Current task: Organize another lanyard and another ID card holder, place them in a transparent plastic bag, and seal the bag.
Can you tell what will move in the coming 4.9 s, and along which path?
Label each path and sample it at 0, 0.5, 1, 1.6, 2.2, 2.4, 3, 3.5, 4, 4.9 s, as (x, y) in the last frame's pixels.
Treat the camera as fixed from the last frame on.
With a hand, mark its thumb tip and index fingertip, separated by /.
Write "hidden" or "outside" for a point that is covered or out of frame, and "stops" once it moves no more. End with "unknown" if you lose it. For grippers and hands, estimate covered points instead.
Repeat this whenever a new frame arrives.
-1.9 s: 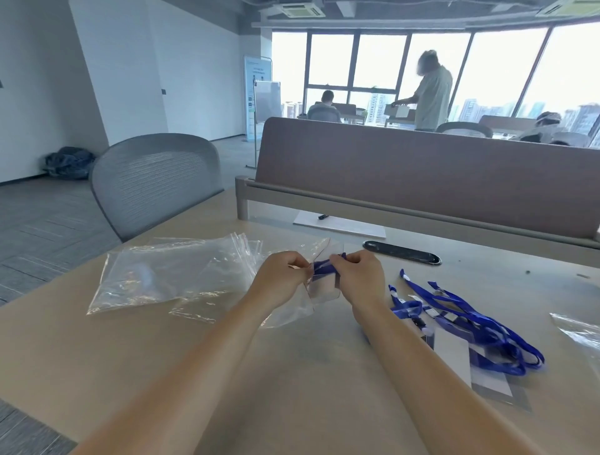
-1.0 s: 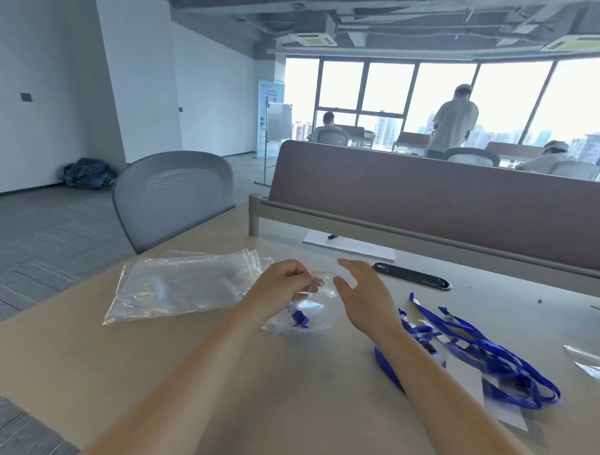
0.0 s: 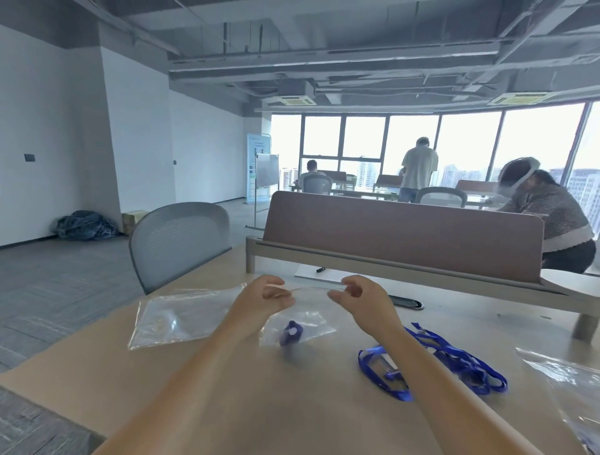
clear zip bag: (305, 317) (300, 318) (297, 332) (301, 338) stops
bundled blue lanyard and card holder: (292, 334) (285, 333) (287, 338) (287, 342) (287, 347) (288, 348) stops
left hand: (293, 300)/(286, 289) (278, 293)/(280, 293) (272, 302)/(273, 302) (275, 303)/(278, 307) (276, 311)/(276, 310) (276, 313)/(279, 315) (270, 309)/(275, 312) (291, 312)/(292, 314) (285, 313)/(286, 313) (298, 315)/(302, 303)
right hand: (329, 290)/(338, 283) (335, 301)/(339, 300) (296, 303)/(298, 303) (284, 306)/(285, 308) (283, 309)/(285, 311) (284, 310)/(285, 312) (301, 312)/(302, 315) (302, 314)/(302, 315) (314, 318)/(316, 320) (323, 318)/(323, 322)

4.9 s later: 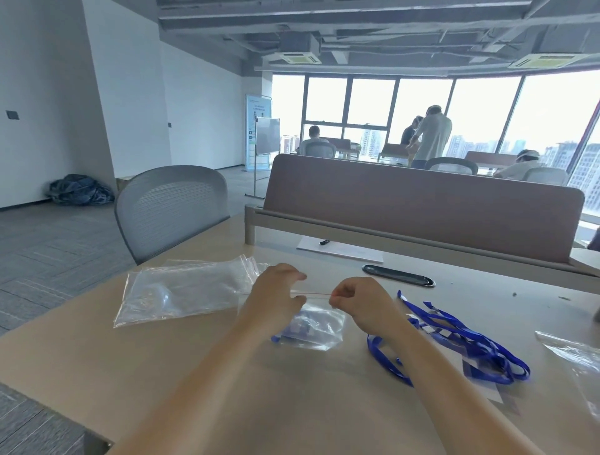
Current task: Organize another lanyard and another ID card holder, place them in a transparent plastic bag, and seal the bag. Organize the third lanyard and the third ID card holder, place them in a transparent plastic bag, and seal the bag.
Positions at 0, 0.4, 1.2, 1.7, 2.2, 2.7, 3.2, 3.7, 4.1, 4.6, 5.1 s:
clear zip bag: (305, 321) (301, 323) (308, 302) (315, 274) (436, 262) outside outside outside stops
bundled blue lanyard and card holder: (296, 330) (304, 333) (305, 320) (304, 306) (413, 325) outside outside outside stops
left hand: (303, 293)/(307, 281) (312, 293)/(317, 299) (278, 292)/(272, 292) (273, 240)/(277, 245) (379, 177)/(380, 184) outside outside (599, 324)/(572, 288) (571, 318)/(581, 321) (452, 325)/(463, 331) (422, 353)/(437, 351)
right hand: (331, 298)/(331, 302) (336, 297)/(336, 299) (357, 280)/(353, 281) (380, 246)/(374, 251) (508, 198)/(502, 202) outside outside outside outside (491, 346)/(487, 340) (460, 365)/(457, 358)

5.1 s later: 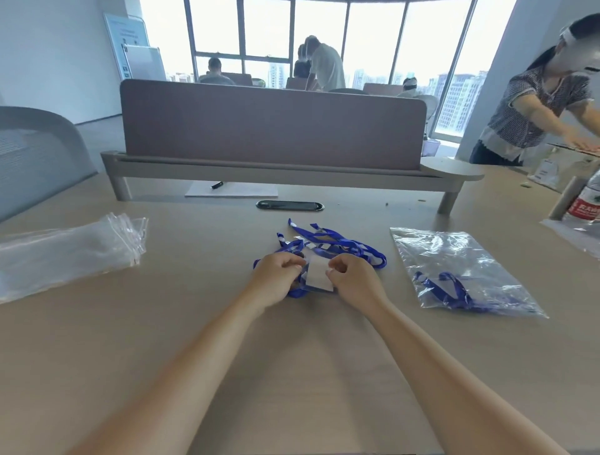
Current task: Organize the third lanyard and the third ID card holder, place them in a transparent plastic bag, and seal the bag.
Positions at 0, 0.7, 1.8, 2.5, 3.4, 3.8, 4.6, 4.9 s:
clear ID card holder with white card: (319, 274) (313, 261) (269, 219) (273, 207) (264, 208) (270, 206) (256, 212) (248, 199)
blue lanyard: (328, 242) (328, 242) (312, 238) (332, 202) (284, 221) (277, 227) (263, 210) (250, 206)
left hand: (297, 267)/(308, 262) (300, 267)/(302, 253) (252, 218)/(257, 200) (255, 204)/(260, 193) (248, 192)/(247, 194) (255, 180)/(258, 180) (244, 190)/(241, 196) (227, 179)/(228, 186)
right hand: (330, 269)/(329, 264) (331, 261)/(325, 260) (318, 234)/(315, 235) (324, 184)/(316, 187) (282, 223)/(284, 222) (299, 231)/(292, 229) (272, 206)/(270, 204) (266, 228)/(261, 231)

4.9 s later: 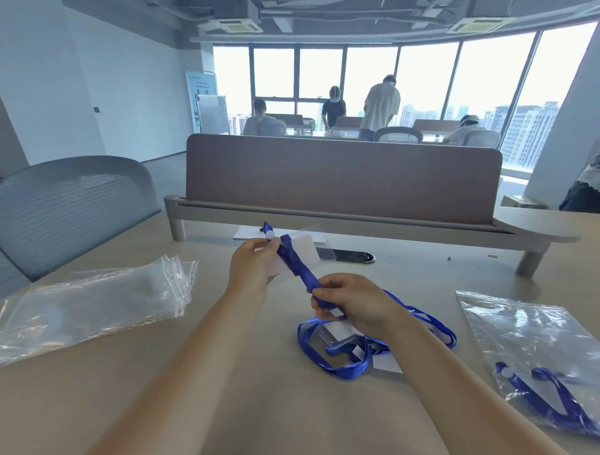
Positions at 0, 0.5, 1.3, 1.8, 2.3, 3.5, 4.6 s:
clear ID card holder with white card: (296, 254) (320, 310) (309, 309) (262, 318) (184, 326) (205, 298) (229, 324)
blue lanyard: (298, 265) (311, 298) (298, 298) (243, 305) (171, 318) (200, 283) (226, 298)
clear zip bag: (94, 308) (94, 308) (94, 308) (94, 308) (94, 308) (118, 319) (124, 334)
left hand: (277, 236)/(277, 243) (319, 275)/(319, 273) (306, 273)/(292, 276) (250, 281)/(234, 282) (172, 302)/(158, 288) (155, 304)/(161, 307) (175, 329)/(179, 329)
right hand: (315, 294)/(309, 295) (331, 301)/(318, 290) (312, 289)/(306, 285) (249, 273)/(254, 289) (174, 289)/(181, 299) (213, 266)/(212, 280) (241, 291)/(242, 296)

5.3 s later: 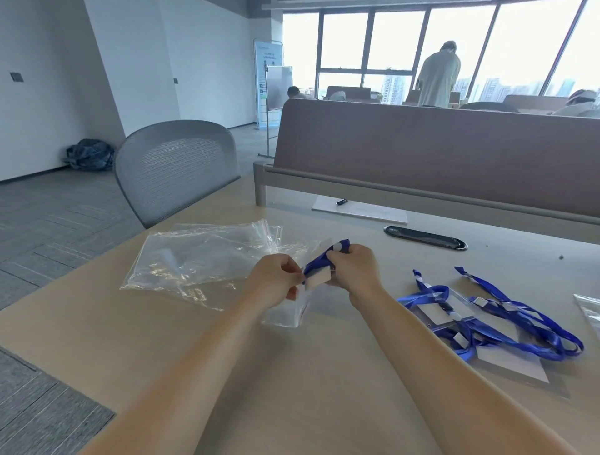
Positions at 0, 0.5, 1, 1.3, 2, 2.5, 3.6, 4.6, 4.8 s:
clear ID card holder with white card: (320, 277) (314, 285) (294, 299) (288, 294) (297, 299) (299, 285) (310, 284) (309, 293) (309, 288)
blue lanyard: (323, 260) (318, 263) (309, 281) (304, 281) (303, 291) (300, 283) (312, 284) (311, 293) (310, 287)
clear zip bag: (234, 281) (249, 283) (254, 284) (257, 285) (291, 274) (300, 261) (309, 267) (312, 279) (313, 277)
left hand: (297, 277)/(298, 279) (299, 270)/(301, 269) (307, 260)/(306, 262) (301, 256)/(300, 260) (297, 269)/(295, 270) (262, 264)/(267, 272) (276, 258)/(272, 258) (284, 266)/(284, 265) (284, 263)/(284, 263)
right hand: (330, 257)/(329, 262) (314, 265)/(317, 266) (314, 278)/(319, 289) (322, 263)/(320, 269) (336, 262)/(326, 266) (349, 260)/(349, 261) (322, 259)/(323, 258) (295, 263)/(295, 268) (294, 261)/(294, 264)

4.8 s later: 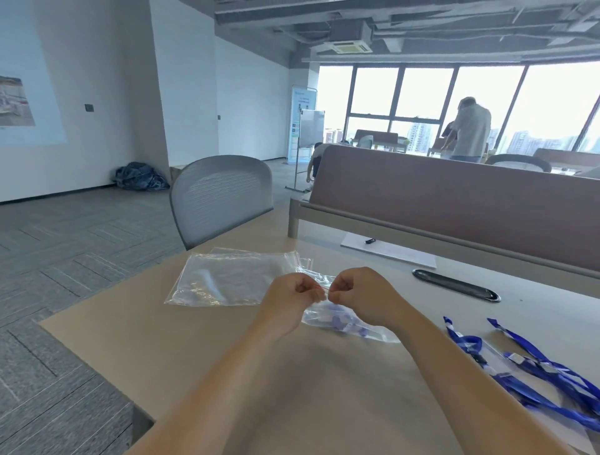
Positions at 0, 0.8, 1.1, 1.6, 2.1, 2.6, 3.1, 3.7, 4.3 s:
clear ID card holder with white card: (343, 322) (347, 325) (349, 326) (349, 327) (351, 327) (353, 326) (352, 326) (356, 328) (359, 328)
blue lanyard: (345, 322) (347, 326) (348, 327) (348, 327) (348, 327) (349, 325) (347, 325) (353, 328) (356, 328)
left hand: (321, 295)/(322, 295) (328, 298)/(329, 294) (321, 299)/(326, 301) (332, 304)/(334, 310) (338, 297)/(339, 296) (326, 295)/(330, 302) (338, 295)/(345, 302) (351, 300)/(352, 295) (354, 301)/(359, 308)
right hand: (331, 294)/(330, 297) (339, 300)/(340, 304) (345, 303)/(344, 307) (354, 308)/(352, 313) (354, 305)/(350, 309) (363, 307)/(363, 309) (360, 303)/(360, 306) (367, 305)/(367, 308) (385, 307)/(388, 312)

